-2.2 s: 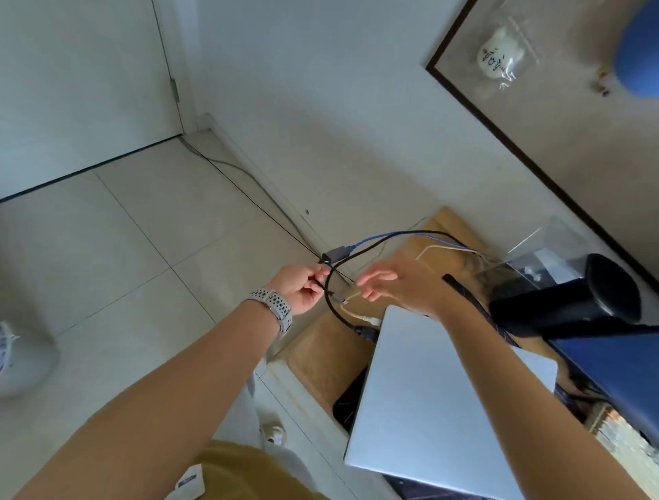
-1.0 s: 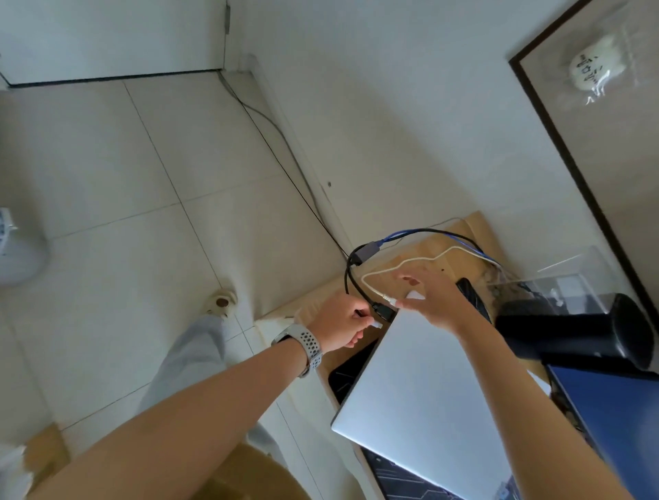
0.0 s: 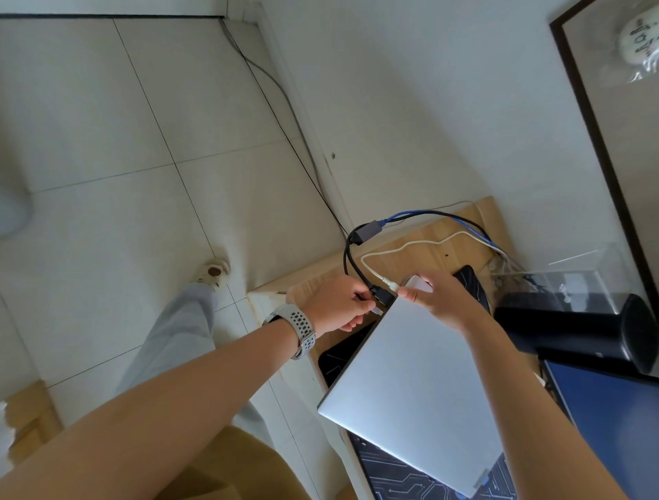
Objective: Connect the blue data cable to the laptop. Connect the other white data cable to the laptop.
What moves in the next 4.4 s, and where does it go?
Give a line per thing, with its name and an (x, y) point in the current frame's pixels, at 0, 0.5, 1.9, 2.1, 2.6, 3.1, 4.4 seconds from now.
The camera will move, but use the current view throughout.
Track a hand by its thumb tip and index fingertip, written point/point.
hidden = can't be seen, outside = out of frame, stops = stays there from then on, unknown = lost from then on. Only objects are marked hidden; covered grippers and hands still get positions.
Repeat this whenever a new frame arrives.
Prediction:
thin white data cable: (448, 205) (448, 205) (448, 205) (448, 205) (442, 162) (435, 117) (478, 228)
left hand: (372, 301)/(370, 312) (373, 304)/(370, 315) (365, 151)/(368, 152) (362, 132)/(363, 136) (358, 116)/(364, 123) (378, 124)/(389, 124) (501, 153)/(507, 185)
right hand: (396, 287)/(408, 280) (397, 286)/(407, 284) (435, 210)/(431, 220) (437, 185)/(435, 192) (429, 198)/(426, 201) (405, 122)/(400, 129) (403, 273)/(389, 269)

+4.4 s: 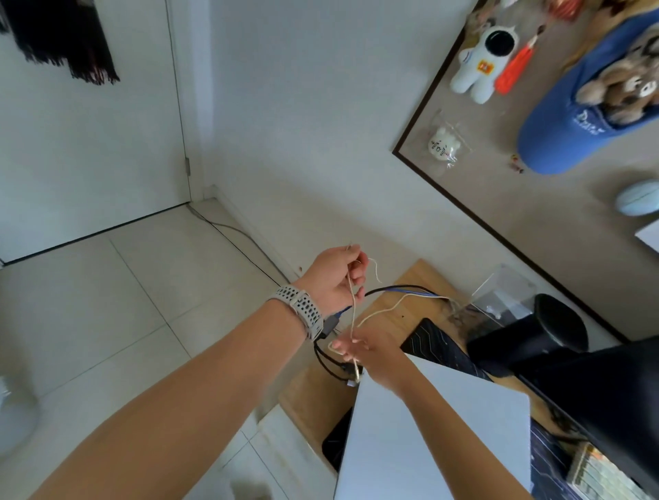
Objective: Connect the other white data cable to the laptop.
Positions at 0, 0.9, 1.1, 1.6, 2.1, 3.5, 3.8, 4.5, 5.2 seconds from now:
thin white data cable: (352, 297) (372, 332) (321, 348) (318, 365) (305, 362) (328, 302) (328, 301) (329, 300) hidden
left hand: (360, 249)/(366, 266) (337, 373)/(332, 385) (333, 384)/(329, 386) (351, 396)/(340, 398) (330, 398)/(324, 397) (345, 389)/(351, 393) (350, 392)/(357, 400) (349, 393)/(355, 400) (389, 265)/(383, 284)
right hand: (346, 342)/(337, 343) (361, 339)/(348, 347) (372, 348)/(363, 349) (373, 346)/(374, 340) (372, 345)/(372, 340) (375, 346)/(372, 341) (375, 345)/(373, 341) (371, 345)/(372, 340) (575, 373)/(614, 360)

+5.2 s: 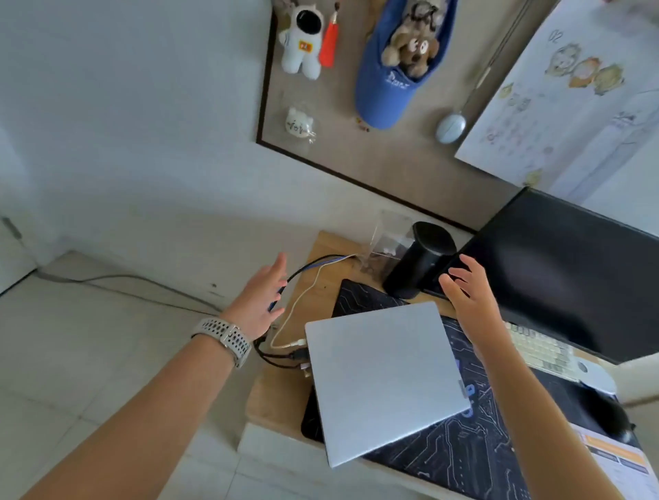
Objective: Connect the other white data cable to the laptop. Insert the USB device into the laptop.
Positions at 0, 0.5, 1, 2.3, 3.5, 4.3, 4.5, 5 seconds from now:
left hand: (290, 253)/(293, 271) (427, 247)/(425, 264) (491, 292)/(452, 281) (438, 326)/(418, 304) (433, 333)/(414, 306) (450, 324)/(423, 304) (443, 330)/(417, 306) (437, 331)/(418, 305)
right hand: (446, 274)/(465, 254) (607, 309)/(629, 280) (582, 328)/(600, 296) (443, 343)/(439, 336) (437, 316)/(440, 314) (446, 323)/(436, 314) (450, 326)/(437, 314) (442, 350)/(434, 340)

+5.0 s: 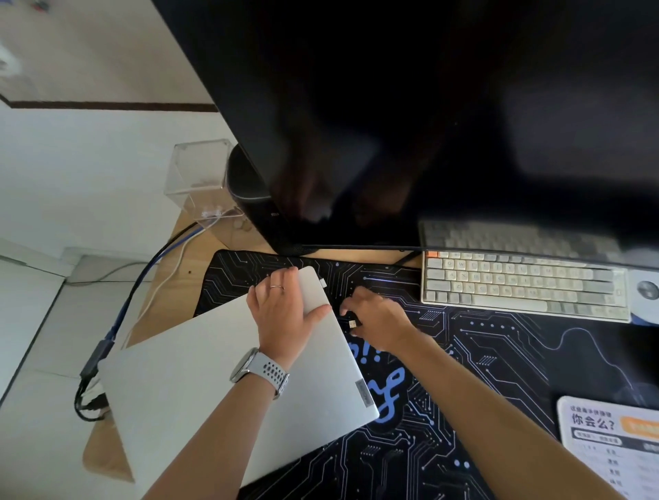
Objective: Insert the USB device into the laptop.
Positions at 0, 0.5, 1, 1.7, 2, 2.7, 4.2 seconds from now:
small black and silver USB dongle: (352, 324) (348, 305) (331, 289) (330, 293) (327, 292) (327, 292) hidden
left hand: (326, 307)/(293, 274) (327, 307)/(293, 275) (328, 307)/(293, 275) (326, 306)/(292, 275) (326, 306)/(293, 276) (334, 299)/(295, 278) (200, 443)/(167, 405)
right hand: (351, 326)/(341, 311) (352, 307)/(344, 305) (336, 287)/(333, 282) (334, 290)/(331, 288) (329, 291)/(329, 285) (347, 303)/(330, 292) (257, 440)/(250, 401)

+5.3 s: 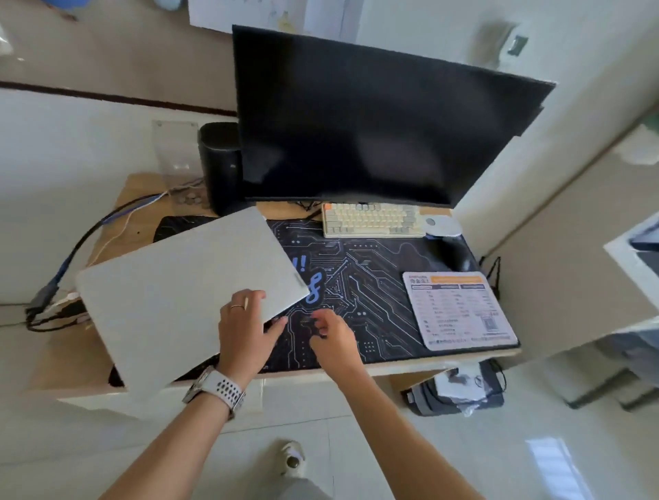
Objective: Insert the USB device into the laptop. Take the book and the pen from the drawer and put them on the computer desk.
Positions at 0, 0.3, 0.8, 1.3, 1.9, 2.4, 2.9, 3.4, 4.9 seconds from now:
wooden drawer with white front: (154, 406) (154, 406) (154, 406) (154, 406) (162, 418) (159, 471) (173, 497) (178, 464) (178, 464)
white exercise book: hidden hidden hidden hidden (131, 428) (131, 428) (131, 428) (129, 465) (149, 356)
left hand: (281, 322)/(261, 302) (305, 325)/(288, 303) (119, 397)/(91, 395) (109, 430)/(104, 412) (58, 472)/(83, 421) outside outside (105, 489)/(92, 483) (91, 429)/(56, 358)
right hand: (317, 339)/(311, 314) (329, 350)/(326, 324) (187, 436)/(187, 413) (194, 431)/(192, 408) (196, 454)/(202, 437) (188, 487)/(191, 484) (200, 489)/(202, 487) (185, 491)/(186, 482) (235, 386)/(223, 388)

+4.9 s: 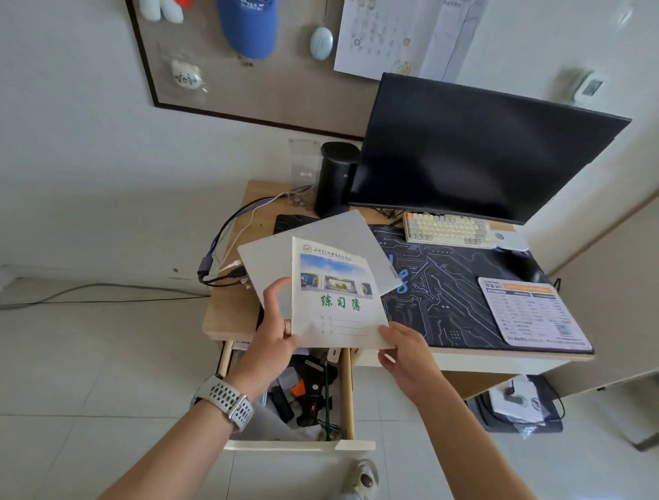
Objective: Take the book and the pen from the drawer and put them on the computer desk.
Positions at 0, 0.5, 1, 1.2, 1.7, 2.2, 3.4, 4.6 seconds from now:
white exercise book: (336, 295) (465, 303) (530, 311) (517, 313) (507, 315) stops
green pencil: (327, 397) hidden hidden hidden hidden hidden (322, 394) (351, 317)
left hand: (302, 337)/(301, 280) (434, 329)/(441, 302) (519, 328)/(515, 307) (509, 328)/(506, 309) (484, 311)/(478, 302) (381, 314)/(377, 307) (315, 389)/(320, 384) (336, 349)/(344, 342)
right hand: (383, 330)/(377, 329) (509, 337)/(503, 327) (581, 326)/(571, 317) (567, 325)/(560, 319) (560, 315)/(560, 313) (455, 286)/(450, 275) (322, 405)/(331, 391) (336, 311)/(335, 315)

